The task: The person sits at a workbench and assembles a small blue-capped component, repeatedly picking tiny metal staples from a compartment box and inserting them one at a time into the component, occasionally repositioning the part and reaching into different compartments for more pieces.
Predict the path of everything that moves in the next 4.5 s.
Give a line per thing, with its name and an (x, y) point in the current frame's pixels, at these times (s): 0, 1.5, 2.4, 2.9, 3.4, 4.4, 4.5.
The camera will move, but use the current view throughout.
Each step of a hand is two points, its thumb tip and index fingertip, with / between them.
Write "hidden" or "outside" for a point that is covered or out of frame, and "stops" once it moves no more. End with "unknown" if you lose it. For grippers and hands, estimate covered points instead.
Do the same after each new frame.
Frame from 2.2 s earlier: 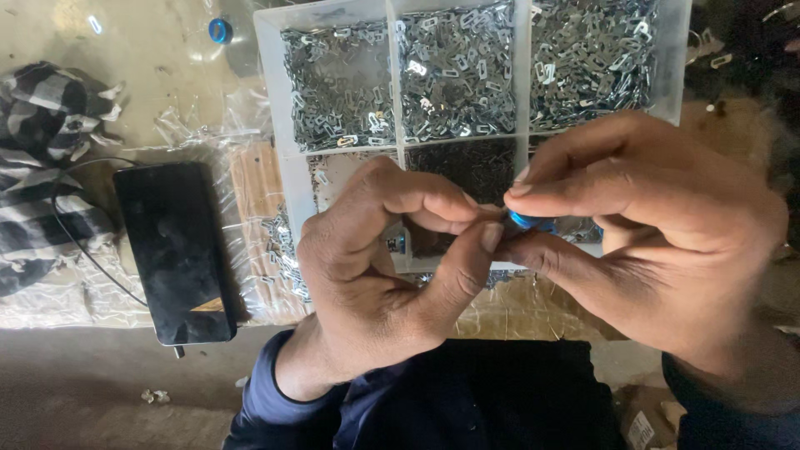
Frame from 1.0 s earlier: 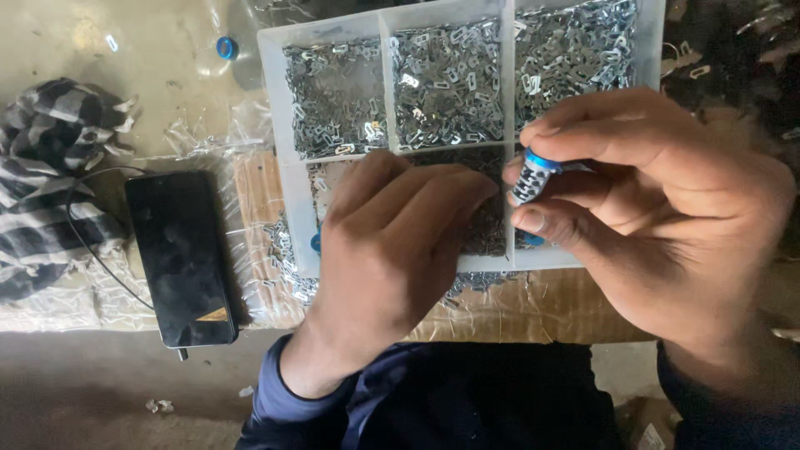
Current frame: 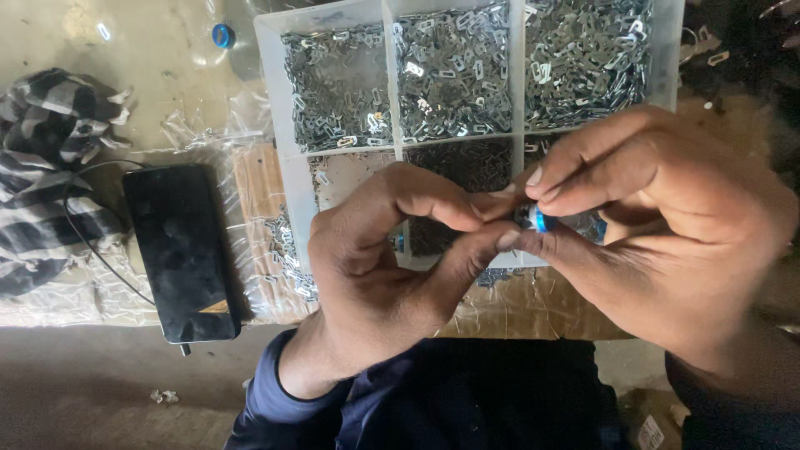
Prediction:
blue-capped lock cylinder: (531, 217) (561, 385) (714, 295) (640, 394) (541, 389) (534, 390) (526, 385)
left hand: (495, 230)/(467, 207) outside (568, 319)/(595, 289) (508, 341)/(536, 318) (445, 334)/(448, 334) (443, 343)/(444, 331) (442, 345)/(437, 339)
right hand: (518, 222)/(549, 189) (557, 407)/(585, 380) (680, 320)/(754, 294) (618, 422)/(672, 377) (534, 417)/(556, 362) (526, 411)/(538, 362) (522, 407)/(534, 356)

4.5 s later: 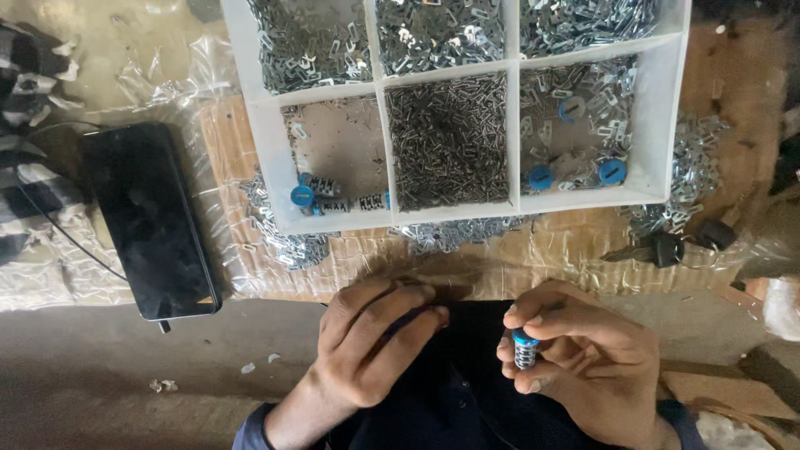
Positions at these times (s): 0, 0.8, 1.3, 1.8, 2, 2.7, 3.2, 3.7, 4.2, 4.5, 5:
blue-capped lock cylinder: (525, 349) (505, 349) (636, 371) (591, 368) (536, 349) (528, 347) (537, 357) (491, 335) (496, 343) (494, 341) (509, 354)
left hand: (437, 312)/(432, 306) (496, 386)/(503, 364) (578, 292)/(587, 229) (500, 341)/(520, 325) (457, 325)/(463, 316) (457, 323)/(461, 282) (451, 318)/(457, 301) (466, 372)/(475, 353) (393, 280)/(352, 238) (407, 296)/(360, 241) (348, 282)/(346, 277)
right hand: (521, 372)/(533, 319) (509, 387)/(513, 341) (628, 407)/(653, 348) (580, 403)/(606, 345) (527, 382)/(546, 320) (521, 378)/(529, 323) (531, 382)/(541, 336) (493, 369)/(494, 324) (497, 374)/(496, 320) (493, 374)/(492, 322) (507, 384)/(515, 332)

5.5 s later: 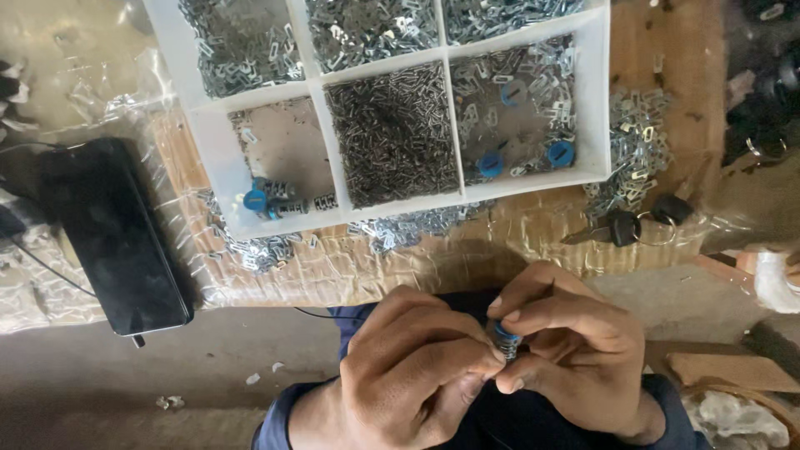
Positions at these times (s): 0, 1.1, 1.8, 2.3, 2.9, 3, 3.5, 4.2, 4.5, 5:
blue-capped lock cylinder: (508, 341) (487, 329) (627, 341) (483, 330) hidden hidden hidden hidden hidden hidden
blue-capped lock cylinder: (255, 200) (255, 200) (255, 200) (255, 200) (255, 200) (255, 200) (339, 164) (460, 113) (473, 91) (487, 100)
pair of black-headed keys on a ring: (644, 220) (644, 220) (644, 220) (392, 348) hidden hidden hidden hidden hidden hidden
left hand: (491, 371)/(482, 360) (405, 329)/(402, 330) (579, 321)/(600, 280) (421, 360)/(395, 336) (334, 292)/(259, 264) (321, 302)/(277, 302) (299, 288)/(281, 288) (429, 144)/(409, 131) (447, 157)/(423, 131) (441, 161)/(417, 135)
right hand: (504, 370)/(509, 316) (483, 363)/(492, 302) (644, 355)/(643, 320) (514, 330)/(508, 306) (444, 304)/(428, 254) (401, 256)/(367, 213) (290, 208)/(277, 195) (483, 122)/(473, 71) (498, 128)/(490, 64) (492, 142)/(499, 62)

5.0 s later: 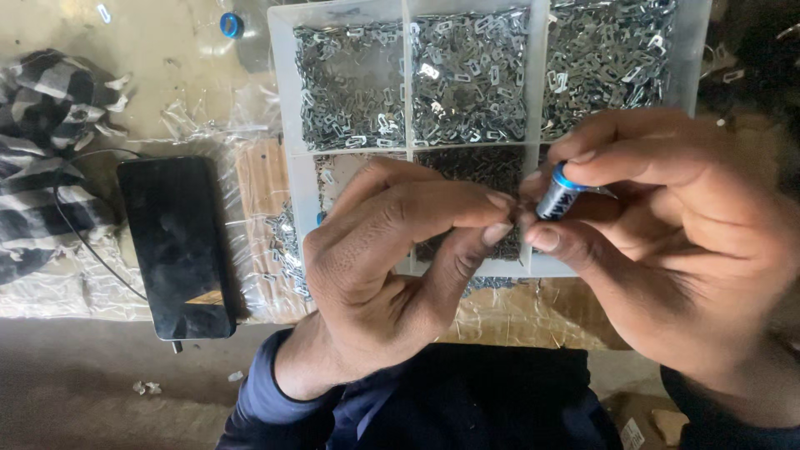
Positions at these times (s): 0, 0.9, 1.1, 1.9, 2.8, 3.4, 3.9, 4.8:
blue-capped lock cylinder: (560, 193) (542, 218) (538, 224) (544, 185) (556, 170) (532, 213) stops
left hand: (506, 234)/(492, 213) (498, 231)/(465, 197) (487, 239)/(454, 214) (494, 199)/(486, 176) (494, 192)/(487, 179) (497, 235)/(454, 196) (510, 231)/(460, 210) (491, 224)/(460, 191)
right hand: (552, 223)/(575, 160) (548, 242)/(569, 193) (547, 248)/(566, 198) (549, 212)/(567, 154) (553, 205)/(577, 138) (531, 236)/(554, 178) (533, 226)/(555, 184) (539, 226)/(555, 169)

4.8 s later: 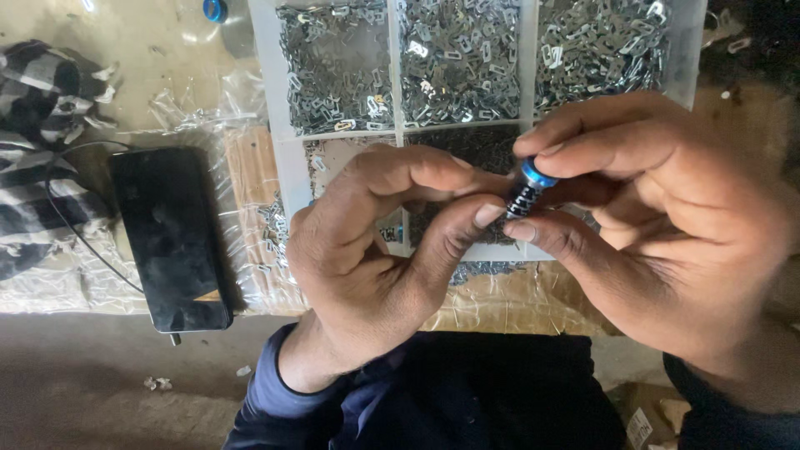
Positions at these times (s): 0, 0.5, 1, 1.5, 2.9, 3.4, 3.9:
blue-capped lock cylinder: (528, 189) (522, 188) (525, 205) (529, 191) (623, 190) (552, 396) (561, 371)
left hand: (487, 207)/(454, 173) (491, 215)/(448, 189) (488, 212)/(433, 179) (494, 196)/(461, 175) (445, 226)/(427, 210) unknown
right hand: (537, 208)/(552, 148) (539, 198)/(545, 150) (519, 229)/(548, 164) (529, 211)/(549, 152) (612, 239)/(649, 167) (552, 414)/(572, 390) (559, 392)/(580, 363)

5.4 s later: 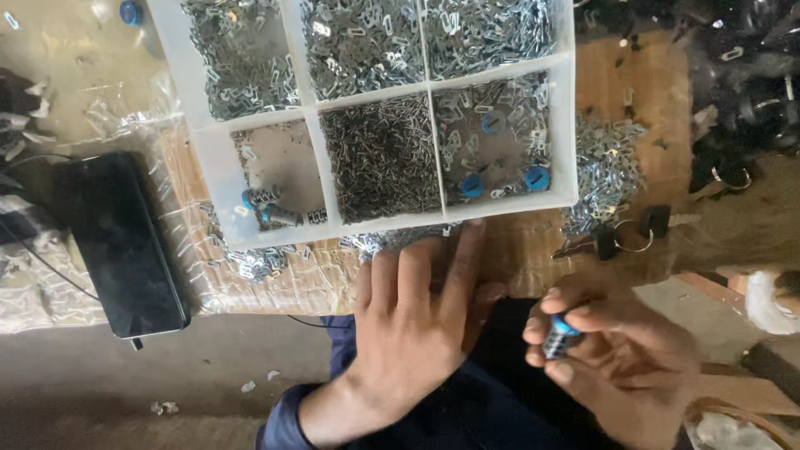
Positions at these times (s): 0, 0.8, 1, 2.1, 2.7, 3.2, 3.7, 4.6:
blue-capped lock cylinder: (559, 336) (546, 357) (531, 338) (469, 358) (489, 341) (440, 362) (430, 335) (470, 363)
left hand: (479, 286)/(468, 232) (480, 310)/(493, 270) (451, 323)/(460, 304) (350, 320)/(345, 303) (445, 340)/(434, 343) (421, 365)/(416, 350) (402, 363)/(388, 352) (346, 323)/(342, 299)
right hand: (556, 362)/(580, 306) (531, 380)/(557, 335) (520, 370)/(544, 321) (474, 383)/(470, 331) (487, 374)/(494, 319) (444, 378)/(437, 329) (434, 369)/(429, 319) (474, 386)/(475, 336)

